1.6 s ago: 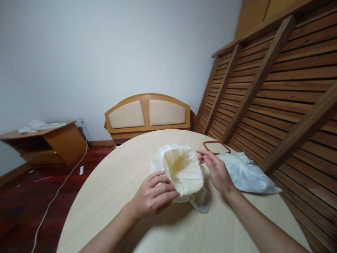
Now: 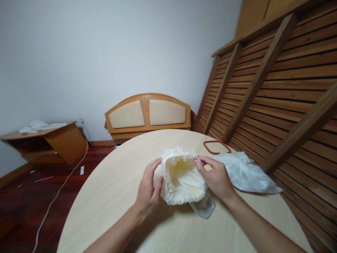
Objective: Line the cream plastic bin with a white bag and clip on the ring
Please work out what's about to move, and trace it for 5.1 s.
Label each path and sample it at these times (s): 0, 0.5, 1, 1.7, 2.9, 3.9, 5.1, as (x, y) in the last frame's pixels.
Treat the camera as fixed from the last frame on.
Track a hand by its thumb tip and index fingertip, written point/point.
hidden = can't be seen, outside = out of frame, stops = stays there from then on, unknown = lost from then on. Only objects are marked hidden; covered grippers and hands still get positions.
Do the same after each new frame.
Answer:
cream plastic bin: (183, 179) (184, 179) (185, 179) (185, 179) (182, 186) (179, 189) (175, 188)
white plastic liner bag: (184, 179) (186, 179) (187, 179) (187, 179) (184, 186) (181, 189) (176, 187)
left hand: (160, 176)/(163, 163) (163, 175)/(166, 167) (165, 177)/(166, 173) (164, 178)/(166, 179) (166, 182)/(165, 164) (164, 180)/(168, 167) (162, 175)/(168, 170)
right hand: (195, 161)/(192, 159) (196, 159)/(193, 158) (198, 156)/(193, 155) (198, 156)/(193, 154) (193, 161)/(189, 161) (190, 167)/(188, 170) (188, 173)/(191, 163)

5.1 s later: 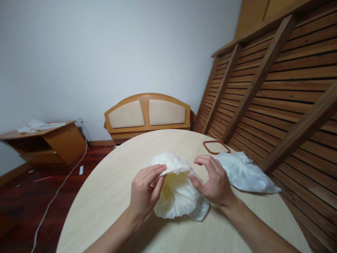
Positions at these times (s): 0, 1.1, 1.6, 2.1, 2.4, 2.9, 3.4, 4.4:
white plastic liner bag: (176, 187) (174, 186) (174, 185) (175, 182) (175, 182) (172, 181) (176, 182) (174, 181)
left hand: (162, 175)/(168, 170) (165, 178)/(171, 173) (166, 180)/(173, 174) (163, 180)/(170, 169) (170, 182)/(175, 174) (163, 173)/(167, 170) (163, 176)/(166, 172) (161, 174)/(162, 173)
right hand: (188, 173)/(191, 163) (185, 173)/(178, 170) (182, 176)/(176, 174) (186, 173)/(180, 171) (183, 175)/(177, 173) (187, 174)/(186, 166) (190, 170)/(181, 162) (181, 178)/(178, 170)

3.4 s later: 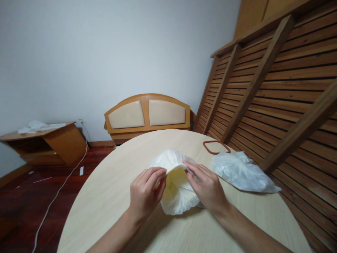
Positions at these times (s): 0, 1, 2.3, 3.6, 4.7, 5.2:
cream plastic bin: (176, 184) (172, 183) (175, 182) (166, 175) (172, 166) (172, 166)
white plastic liner bag: (176, 182) (174, 181) (176, 181) (169, 175) (172, 166) (172, 167)
left hand: (163, 176)/(166, 173) (161, 175)/(162, 174) (157, 172)/(157, 175) (149, 162)/(148, 166) (164, 177)/(168, 176) (164, 175)/(167, 173)
right hand: (190, 171)/(181, 163) (181, 178)/(178, 170) (190, 169)/(190, 162) (181, 187)/(174, 187) (189, 177)/(183, 169) (189, 172)/(184, 166)

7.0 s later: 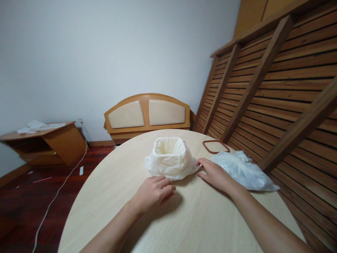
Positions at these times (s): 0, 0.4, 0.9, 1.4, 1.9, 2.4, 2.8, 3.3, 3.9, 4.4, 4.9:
brown plastic ring: (216, 147) (216, 147) (216, 147) (216, 147) (216, 147) (216, 147) (216, 147) (216, 147) (215, 147) (201, 147) (179, 129)
left hand: (171, 190)/(172, 191) (166, 193)/(166, 198) (163, 193)/(164, 195) (161, 194)/(169, 186) (161, 188)/(164, 189) (167, 179)/(173, 173) (156, 167)/(159, 153) (157, 170)/(161, 155) stops
right hand: (200, 173)/(197, 169) (198, 172)/(195, 169) (197, 173)/(198, 172) (204, 172)/(201, 172) (205, 172)/(203, 173) (193, 180)/(189, 181) (190, 168)/(187, 163) (197, 159)/(196, 153) (202, 155)/(205, 151) (197, 153)/(199, 150) (190, 140)/(186, 140)

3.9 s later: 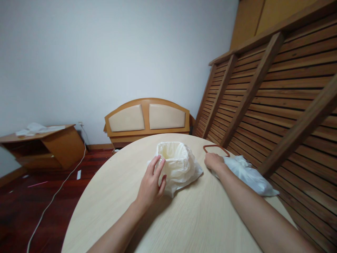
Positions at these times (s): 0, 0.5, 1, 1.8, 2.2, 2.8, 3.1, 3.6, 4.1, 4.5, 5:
white plastic liner bag: (175, 168) (175, 166) (176, 166) (176, 166) (176, 168) (175, 174) (177, 178) (175, 179) (176, 180) (176, 180) (176, 183)
brown plastic ring: (216, 152) (203, 151) (184, 135) (169, 156) (159, 151) (155, 151) (155, 151) (162, 155) (164, 155) (166, 155) (168, 154)
left hand: (163, 175)/(166, 159) (163, 175)/(166, 159) (163, 175)/(166, 159) (163, 174)/(166, 172) (159, 168)/(161, 167) (158, 166)/(159, 164) (158, 166)/(160, 164) (163, 173)/(166, 170) stops
right hand: (203, 160)/(206, 156) (199, 157)/(201, 155) (194, 146)/(190, 145) (183, 161)/(178, 163) (184, 159)/(182, 158) (172, 176)/(172, 174) (175, 173)/(171, 165) (181, 169)/(179, 166) (186, 163)/(181, 162) (184, 167)/(182, 166) (184, 169)/(181, 168)

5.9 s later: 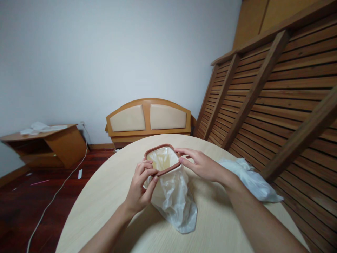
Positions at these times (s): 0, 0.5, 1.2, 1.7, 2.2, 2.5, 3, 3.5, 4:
cream plastic bin: (166, 173) (165, 173) (165, 173) (170, 176) (172, 182) stops
white plastic liner bag: (171, 188) (171, 188) (171, 188) (174, 192) (178, 200) stops
brown plastic ring: (163, 160) (163, 161) (163, 161) (168, 164) (171, 169) stops
left hand: (155, 176)/(159, 174) (155, 176)/(158, 174) (155, 177)/(160, 176) (161, 184)/(164, 179) (167, 190)/(171, 183) (160, 180)/(164, 164) (158, 176)/(159, 159) (161, 181)/(158, 159) (165, 186)/(160, 163)
right hand: (178, 159)/(172, 151) (176, 171)/(172, 158) (176, 174)/(171, 168) (177, 160)/(174, 161) (170, 189)/(169, 153) (169, 191)/(167, 154) (169, 193)/(165, 156) (167, 194)/(163, 157) (171, 194)/(165, 157)

